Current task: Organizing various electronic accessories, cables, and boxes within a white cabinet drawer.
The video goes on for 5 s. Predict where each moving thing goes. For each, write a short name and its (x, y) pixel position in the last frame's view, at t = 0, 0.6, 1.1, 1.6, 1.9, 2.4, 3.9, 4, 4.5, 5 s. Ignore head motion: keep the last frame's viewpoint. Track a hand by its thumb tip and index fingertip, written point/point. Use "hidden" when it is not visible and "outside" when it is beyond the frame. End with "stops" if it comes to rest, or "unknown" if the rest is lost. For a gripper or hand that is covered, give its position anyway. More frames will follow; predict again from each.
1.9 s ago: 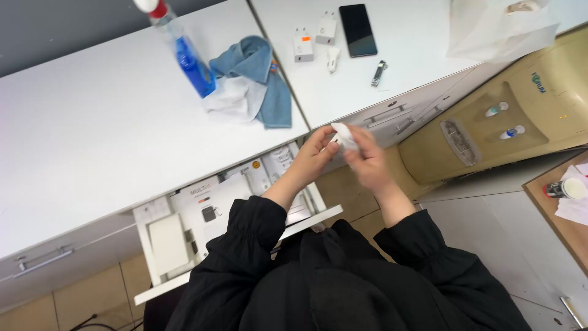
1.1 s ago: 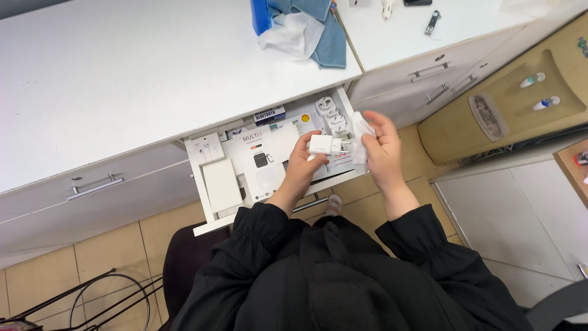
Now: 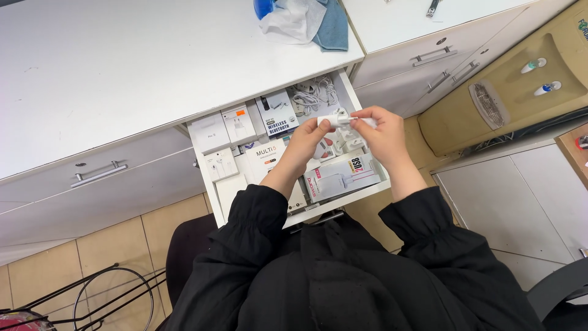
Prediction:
white wall charger with orange sticker: outside outside outside outside outside (353, 4) (334, 162) (328, 165) (322, 159) (325, 182)
white cleaning wipe: (367, 123) hidden hidden (376, 93) (400, 73) (394, 70) (341, 154) (336, 156) (361, 154) (333, 156)
left hand: (328, 120)/(335, 124) (314, 126)/(320, 129) (322, 125)/(316, 121) (357, 70)/(349, 63) (367, 19)/outside (352, 33)/(340, 17) (334, 176)/(330, 154) (331, 175)/(326, 155) (324, 168)/(316, 140) (315, 166)/(334, 184)
right hand: (353, 122)/(352, 116) (339, 124)/(346, 123) (334, 131)/(336, 126) (370, 83)/(371, 77) (395, 62)/(394, 60) (393, 58)/(391, 57) (339, 174)/(344, 143) (336, 173)/(341, 144) (360, 162)/(364, 160) (327, 156)/(343, 161)

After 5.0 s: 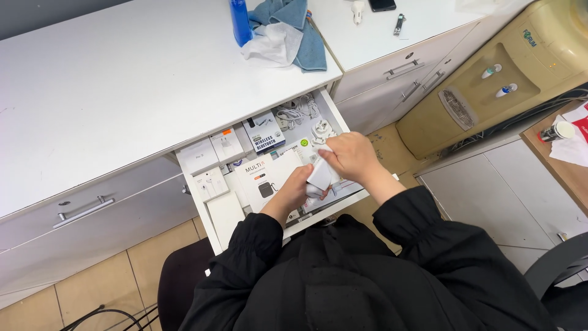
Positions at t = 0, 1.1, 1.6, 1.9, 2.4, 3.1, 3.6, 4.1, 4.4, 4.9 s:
white wall charger with orange sticker: (321, 173) (311, 102) hidden hidden hidden hidden hidden hidden hidden hidden
large white wall charger: outside outside outside outside outside outside (362, 22) (306, 122) (289, 141) (291, 153)
white cleaning wipe: (324, 150) hidden hidden hidden (376, 76) (383, 62) (363, 69) (328, 107) (293, 159) (299, 168)
white earbuds case: (314, 191) (295, 153) (295, 153) hidden hidden hidden hidden (303, 149) (302, 156) (301, 167)
left hand: (308, 162)/(329, 178) (278, 133)/(292, 125) (282, 133)/(293, 125) (297, 123)/(302, 123) (351, 28)/(347, 24) outside (353, 64)/(358, 53) (286, 117)/(306, 109) (274, 141)/(292, 130) (281, 152)/(297, 141)
right hand: (320, 151)/(334, 154) (312, 105)/(318, 102) (309, 121)/(319, 116) (322, 115)/(326, 111) (373, 55)/(372, 56) (380, 46)/(380, 45) (365, 36)/(351, 39) (330, 95)/(328, 89) (303, 155)/(294, 146) (294, 154)/(297, 151)

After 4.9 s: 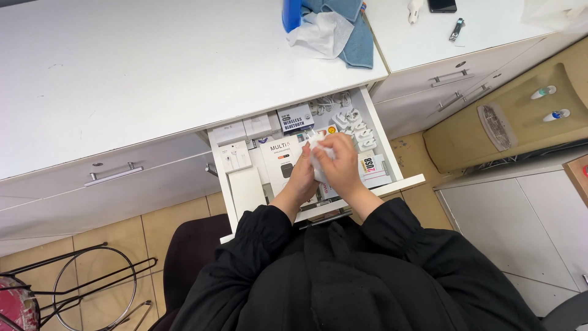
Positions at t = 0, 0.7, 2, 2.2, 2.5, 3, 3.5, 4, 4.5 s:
large white wall charger: (317, 147) (324, 158) (327, 152) (321, 149) (316, 147) (310, 152) (313, 155) (317, 157) (328, 162)
white cleaning wipe: (322, 164) (364, 137) (343, 141) (354, 136) (333, 141) (344, 132) (329, 140) (317, 163) (331, 163)
white earbuds case: (322, 162) (317, 176) (316, 168) (314, 174) (315, 173) (312, 177) (314, 177) hidden hidden
left hand: (305, 145)/(322, 136) (302, 148)/(324, 142) (328, 166)/(325, 147) (317, 156)/(319, 140) (309, 150)/(315, 134) (303, 148)/(323, 139) (307, 156)/(323, 147) (331, 177)/(329, 152) (335, 179)/(322, 148)
right hand: (318, 149)/(322, 146) (360, 126)/(364, 127) (332, 136)/(339, 133) (354, 127)/(354, 122) (345, 135)/(345, 129) (345, 122)/(343, 121) (334, 129)/(326, 133) (318, 163)/(331, 159) (332, 166)/(336, 158)

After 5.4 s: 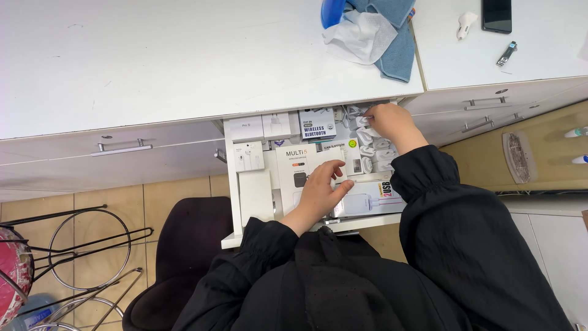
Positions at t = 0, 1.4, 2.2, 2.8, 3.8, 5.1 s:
white cleaning wipe: hidden (361, 157) (348, 178) (330, 197) hidden (438, 77)
white charging cable: (353, 118) (349, 123) (328, 150) (320, 154) (315, 162) (335, 128)
left hand: (351, 183)/(343, 166) (347, 183)/(342, 168) (327, 163)/(325, 140) (305, 150)/(312, 149) (315, 155)/(318, 150) (345, 132)/(343, 125)
right hand: (371, 120)/(366, 117) (353, 136)/(345, 130) (351, 161)/(333, 154) (323, 180)/(321, 176) (369, 129)/(365, 123) (458, 59)/(469, 51)

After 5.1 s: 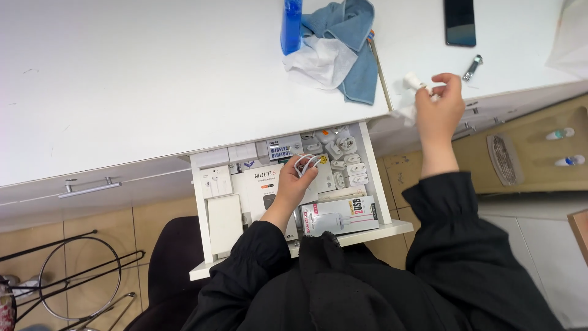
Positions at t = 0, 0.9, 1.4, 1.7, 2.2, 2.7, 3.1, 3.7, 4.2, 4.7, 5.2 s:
white cleaning wipe: (405, 109) (325, 224) (316, 250) (348, 254) (405, 260) (380, 304) (396, 283) (472, 294) (382, 299) (391, 298) (374, 290)
white charging cable: (306, 165) (303, 191) (299, 211) (311, 222) (291, 166) (355, 227) (396, 249) (428, 245) (386, 257) (356, 225) (375, 216)
left hand: (315, 169)/(314, 161) (297, 193)/(307, 178) (301, 216)/(304, 197) (313, 215)/(313, 213) (272, 161)/(284, 164) (359, 242)/(368, 232) (375, 257)/(377, 235) (346, 224)/(375, 200) (386, 249)/(395, 267) (356, 192)/(362, 162) (375, 205)/(399, 199)
right hand: (423, 91)/(433, 82) (318, 203)/(320, 186) (310, 226)/(314, 222) (319, 242)/(324, 241) (440, 251)/(440, 255) (383, 274)/(397, 253) (416, 259)/(413, 252) (512, 272)/(506, 271) (379, 272)/(377, 235) (387, 267)/(384, 266) (371, 255)/(366, 253)

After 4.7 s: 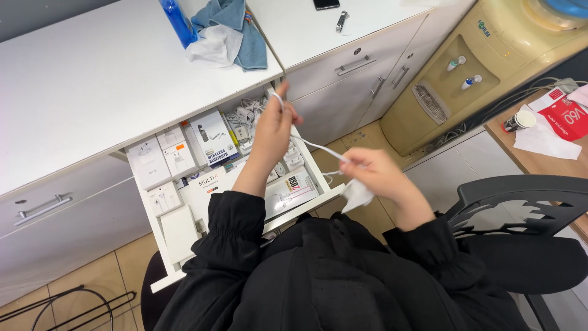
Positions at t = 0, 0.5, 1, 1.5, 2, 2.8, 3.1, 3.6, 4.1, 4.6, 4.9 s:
white cleaning wipe: (357, 194) (346, 199) (351, 175) (358, 173) (345, 176) (318, 200) (307, 189) (308, 194) (308, 198) (305, 218) (307, 201)
white charging cable: (303, 140) (316, 128) (331, 145) (349, 148) (316, 112) (299, 166) (294, 154) (280, 177) (294, 172) (279, 165) (283, 158)
left hand: (289, 109)/(287, 84) (304, 109)/(324, 100) (323, 135)/(338, 156) (337, 149)/(342, 166) (295, 124)/(304, 137) (299, 142)/(296, 174) (291, 165)/(292, 154) (274, 170)/(271, 168) (279, 188)/(278, 180) (266, 172)/(263, 168) (274, 171)/(273, 169)
right hand: (343, 168)/(343, 171) (332, 169)/(329, 171) (345, 146)/(345, 147) (352, 145)/(351, 145) (334, 161)/(341, 119) (302, 173)/(306, 166) (305, 155)/(302, 154) (282, 198)/(269, 148) (296, 177)/(300, 170) (282, 191)/(281, 188) (290, 176)/(285, 176)

